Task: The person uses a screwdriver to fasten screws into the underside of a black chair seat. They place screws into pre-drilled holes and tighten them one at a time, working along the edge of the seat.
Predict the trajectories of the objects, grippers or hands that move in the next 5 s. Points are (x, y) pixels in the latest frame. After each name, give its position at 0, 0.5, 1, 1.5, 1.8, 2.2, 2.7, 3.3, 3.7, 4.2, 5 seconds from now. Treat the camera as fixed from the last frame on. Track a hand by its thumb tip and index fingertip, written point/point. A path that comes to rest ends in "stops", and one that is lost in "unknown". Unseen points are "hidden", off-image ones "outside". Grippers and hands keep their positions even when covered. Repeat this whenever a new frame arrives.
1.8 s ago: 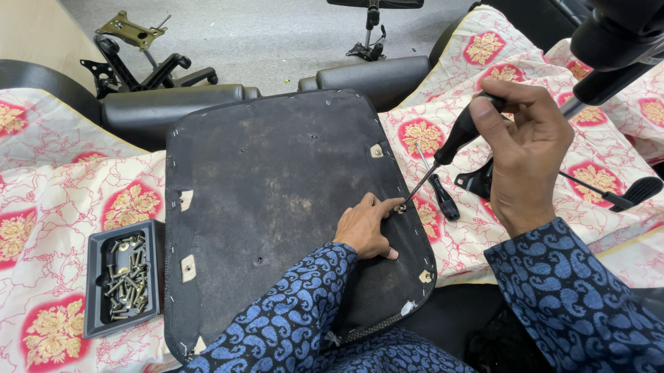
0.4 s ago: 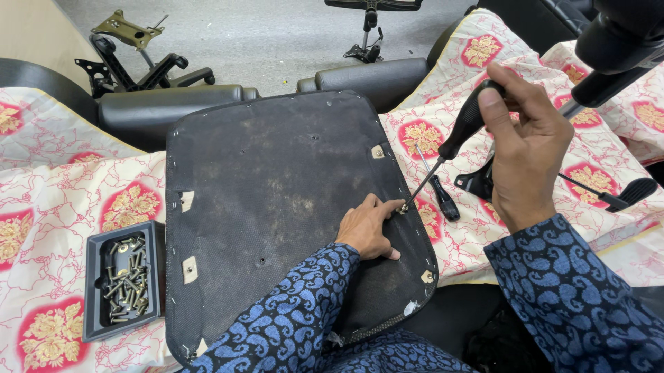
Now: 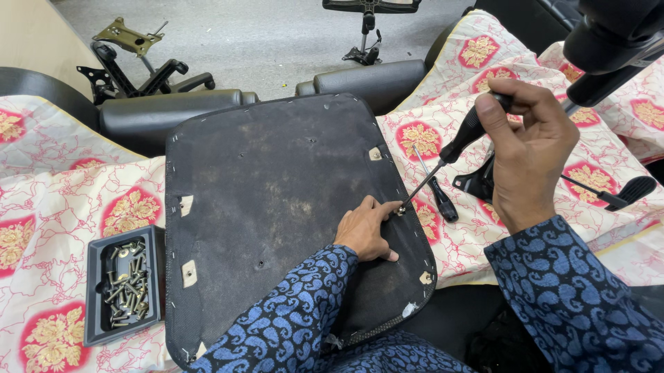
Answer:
right hand: (482, 101)/(493, 84) (480, 107)/(488, 83) (480, 105)/(488, 80) (497, 112)/(498, 87) (485, 113)/(497, 97) (501, 115)/(492, 93) (485, 108)/(482, 93) (479, 116)/(484, 105) (488, 117)/(483, 97) (492, 114)/(492, 99) (503, 120)/(499, 96)

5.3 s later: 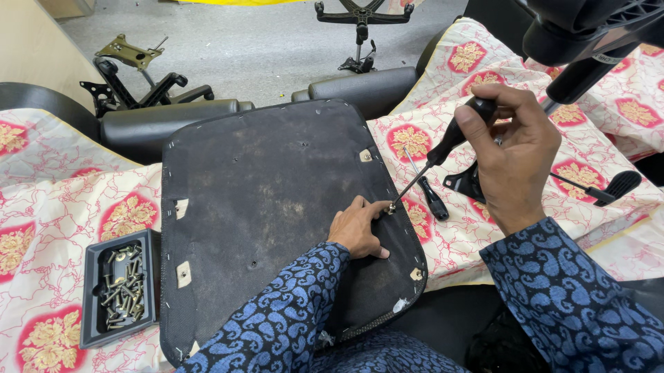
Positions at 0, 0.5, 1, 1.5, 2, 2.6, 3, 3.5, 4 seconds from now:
large black-handled screwdriver: (438, 154) (470, 128) (412, 192) (408, 202) (407, 199) (406, 195) stops
left hand: (386, 258)/(388, 204) (386, 259)/(389, 204) (386, 261)/(388, 206) (387, 262)/(389, 207) (387, 262)/(386, 209) (393, 228)/(391, 208) (401, 209)/(396, 208) stops
right hand: (456, 107)/(472, 91) (534, 122)/(546, 123) (430, 215)/(441, 214) (420, 213)/(424, 210) (386, 216)/(394, 208) (409, 209)/(402, 196) (410, 212)/(409, 205) (410, 210)/(408, 203) (407, 212)/(411, 211)

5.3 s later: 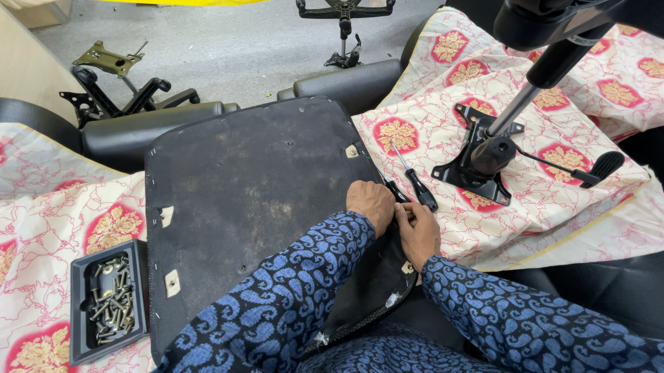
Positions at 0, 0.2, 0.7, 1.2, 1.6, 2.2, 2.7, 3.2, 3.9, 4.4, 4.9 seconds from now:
black-handled screwdriver with glossy grip: (411, 175) (411, 175) (411, 175) (411, 175) (411, 175) (411, 175) (411, 175) (411, 175) (411, 175) (400, 184) (409, 179)
left hand: (388, 207)/(379, 210) (387, 202)/(379, 205) (387, 205)/(380, 204) (388, 205)/(382, 204) (389, 207)/(384, 206) (390, 203)/(383, 202) (347, 176)/(337, 179) (228, 215)/(225, 218) (147, 250)/(139, 249) (300, 219)/(288, 194) (340, 223)/(328, 187)
right hand: (397, 206)/(400, 209) (398, 205)/(400, 209) (399, 205)/(402, 208) (400, 204)/(402, 207) (400, 203)/(402, 207) (401, 204)/(402, 208) (395, 206)/(403, 198) (284, 206)/(283, 195) (255, 232)/(254, 227) (400, 189)/(407, 180) (415, 203)/(426, 190)

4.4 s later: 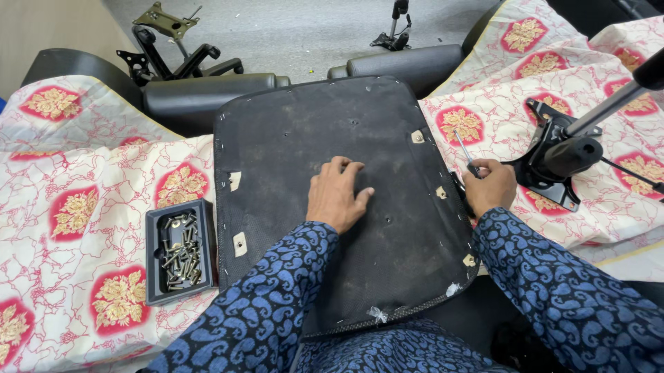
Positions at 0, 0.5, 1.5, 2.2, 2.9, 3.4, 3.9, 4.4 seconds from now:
black-handled screwdriver with glossy grip: (472, 169) (479, 166) (481, 103) (478, 88) (461, 78) stops
small metal screw: (417, 137) (417, 137) (417, 137) (429, 122) stops
left hand: (370, 191)/(359, 166) (406, 201)/(396, 164) (426, 181)/(425, 131) (426, 180)/(421, 127) stops
right hand: (467, 175)/(475, 167) (479, 192)/(493, 180) (475, 86)/(509, 59) (487, 68)/(525, 47) (452, 55)/(471, 29) (468, 50)/(493, 12) (470, 54)/(479, 23) (482, 46)/(484, 25)

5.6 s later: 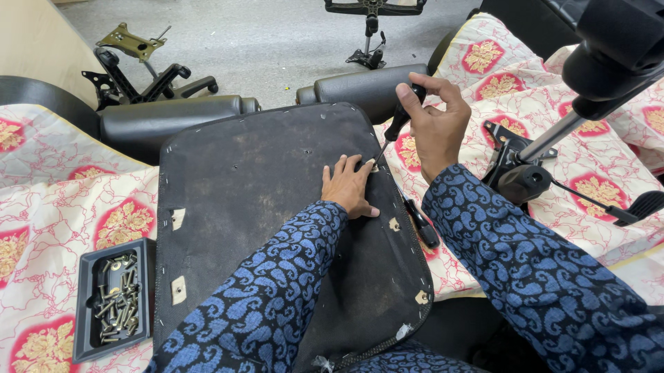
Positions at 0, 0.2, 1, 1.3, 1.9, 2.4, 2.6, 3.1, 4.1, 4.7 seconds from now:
right hand: (403, 91)/(411, 80) (403, 93)/(409, 75) (410, 90)/(408, 78) (408, 84)/(411, 68) (411, 83)/(411, 66) (427, 83)/(423, 69) (431, 84)/(423, 72) (432, 91)/(423, 74) (441, 91)/(431, 68) (428, 88)/(422, 70)

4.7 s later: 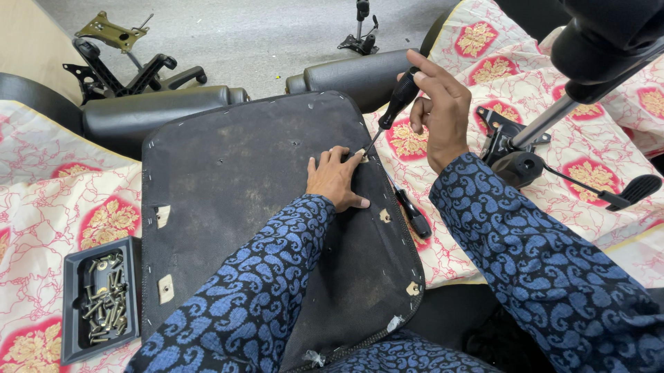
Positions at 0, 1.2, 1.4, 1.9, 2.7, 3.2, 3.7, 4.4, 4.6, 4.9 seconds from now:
right hand: (416, 74)/(409, 55) (403, 80)/(404, 64) (412, 79)/(407, 58) (410, 89)/(413, 63) (409, 82)/(406, 59) (414, 83)/(405, 63) (409, 84)/(401, 61) (392, 76)/(391, 66) (395, 80)/(398, 57) (401, 77)/(401, 67)

